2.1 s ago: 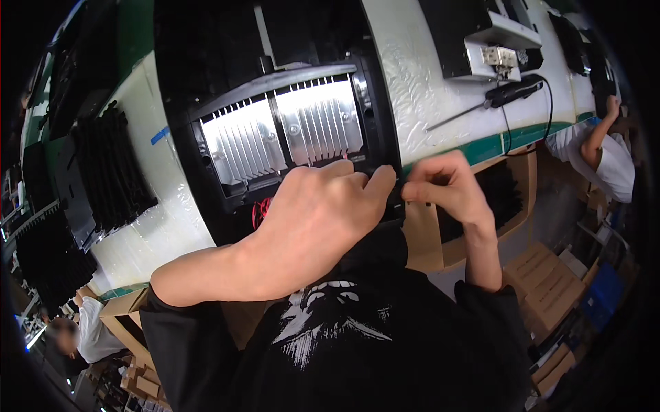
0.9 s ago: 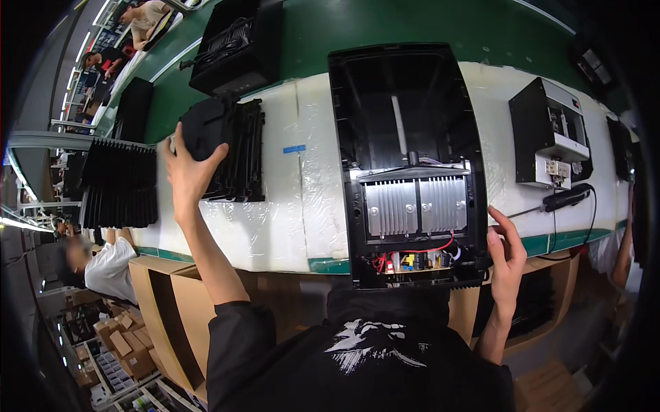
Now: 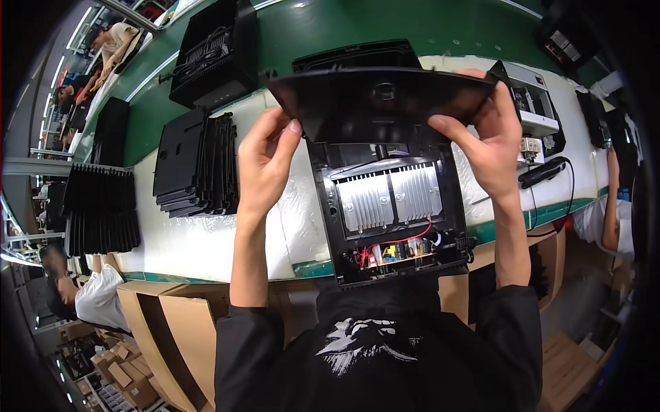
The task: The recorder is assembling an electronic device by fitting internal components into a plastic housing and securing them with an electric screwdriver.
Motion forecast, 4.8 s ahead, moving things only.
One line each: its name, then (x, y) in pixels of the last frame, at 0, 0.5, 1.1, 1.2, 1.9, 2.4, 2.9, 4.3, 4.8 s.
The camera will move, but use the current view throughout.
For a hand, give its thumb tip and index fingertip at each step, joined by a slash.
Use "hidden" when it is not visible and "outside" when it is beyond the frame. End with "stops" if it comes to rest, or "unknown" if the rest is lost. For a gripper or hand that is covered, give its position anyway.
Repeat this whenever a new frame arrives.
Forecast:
black plastic divider panel: (382, 105) (376, 120) (370, 128) (368, 124) (385, 133) (385, 135) (386, 139) (378, 132) (378, 132)
black electric screwdriver: (539, 173) (539, 173) (539, 173) (539, 173) (539, 173) (539, 173) (539, 173) (599, 141) (605, 159)
left hand: (299, 131)/(299, 113) (307, 146)/(301, 137) (297, 151)/(292, 149) (296, 152)/(291, 149) (314, 147)/(300, 100) (373, 142)/(381, 132) (389, 142)/(386, 137) (335, 234)/(321, 185) (341, 228)/(340, 187)
right hand: (438, 126)/(457, 74) (426, 127)/(454, 62) (427, 139)/(444, 114) (425, 137)/(441, 113) (422, 136)/(437, 91) (417, 136)/(421, 116) (564, 166)/(564, 179) unknown

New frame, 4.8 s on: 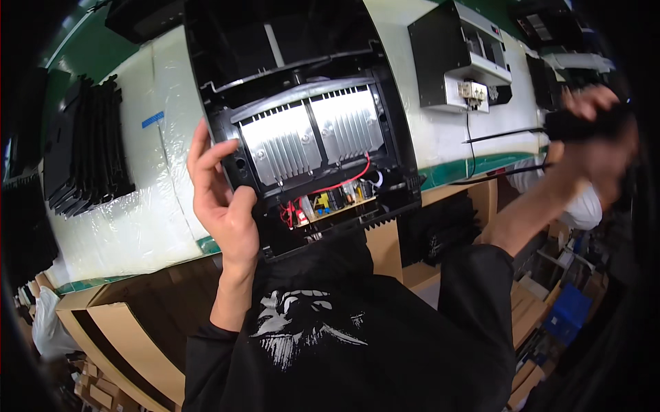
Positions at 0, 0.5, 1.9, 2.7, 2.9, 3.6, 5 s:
black plastic device housing with heat sinks: (304, 97) (286, 98) (307, 101) (308, 98) (305, 99) (303, 99) (276, 116)
black electric screwdriver: (583, 124) (576, 292) (437, 169) (509, 266) (586, 227) (570, 126) hidden
left hand: (242, 192)/(233, 140) (233, 195)/(222, 156) (238, 196)/(228, 176) (249, 191)/(245, 162) (241, 194)/(234, 166) (239, 199)/(227, 168) (239, 185)/(247, 155)

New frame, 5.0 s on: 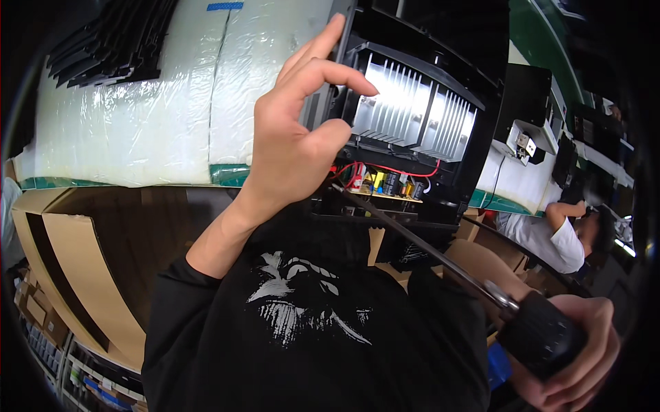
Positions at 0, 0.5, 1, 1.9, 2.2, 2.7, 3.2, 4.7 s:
black electric screwdriver: hidden (479, 287) (462, 284) (561, 322) (504, 320) (440, 311) (428, 317) (549, 331)
left hand: (322, 120)/(359, 94) (346, 117)/(371, 85) (355, 118)/(385, 86) (332, 210)/(351, 178) (282, 150)/(285, 125) (266, 149)/(260, 128) (271, 144)/(265, 125) (311, 179)/(304, 153)

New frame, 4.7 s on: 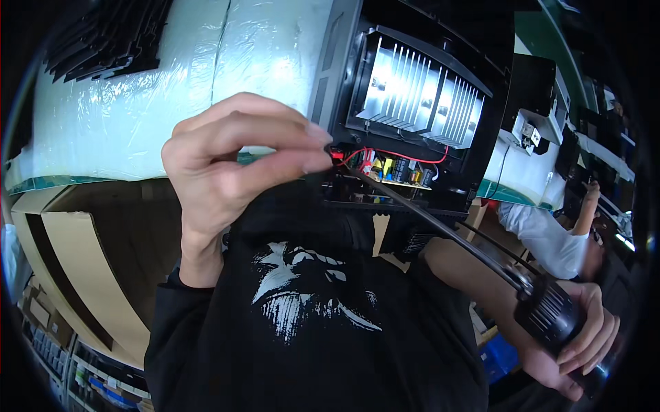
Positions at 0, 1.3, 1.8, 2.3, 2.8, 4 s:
black electric screwdriver: (557, 321) (489, 272) (470, 289) (497, 288) (560, 309) (491, 300)
left hand: (315, 165)/(308, 138) (282, 128)/(276, 107) (272, 130)/(260, 106) (287, 154)/(275, 118) (336, 159)/(336, 133) (301, 133)/(324, 78)
right hand: (576, 394)/(590, 358) (486, 313)/(524, 276) (451, 319)/(491, 306) unknown

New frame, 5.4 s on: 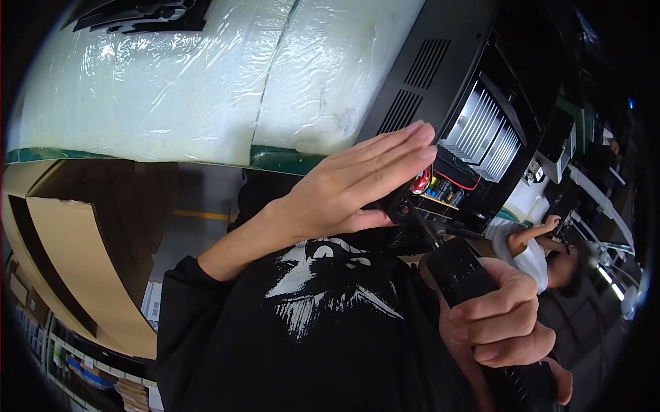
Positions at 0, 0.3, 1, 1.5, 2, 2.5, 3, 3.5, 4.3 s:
black plastic device housing with heat sinks: (485, 103) (491, 110) (495, 110) (461, 135) (463, 136) (474, 142) stops
black electric screwdriver: (485, 309) (480, 313) (527, 327) (557, 281) (583, 232) (585, 241) (586, 239) (588, 236) (575, 223)
left hand: (398, 215)/(431, 150) (394, 212)/(438, 150) (433, 105)/(457, 24) (351, 171)/(352, 59) (355, 173)/(353, 57) (369, 173)/(381, 66) (372, 173)/(380, 66) (370, 177)/(373, 62) (374, 179)/(371, 64)
right hand: (480, 363)/(496, 353) (464, 359)/(481, 353) (509, 394)/(539, 370) (547, 337)/(568, 288) (604, 260)/(601, 230) (607, 277)/(605, 246) unknown

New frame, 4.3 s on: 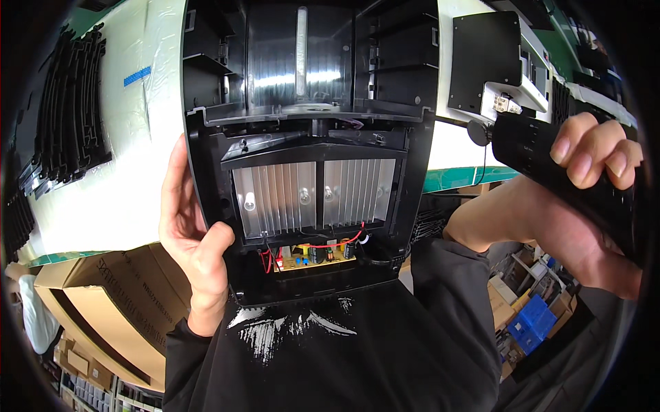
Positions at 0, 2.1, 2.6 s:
black plastic device housing with heat sinks: (316, 139) hidden (299, 139)
black electric screwdriver: (562, 165) hidden (583, 222)

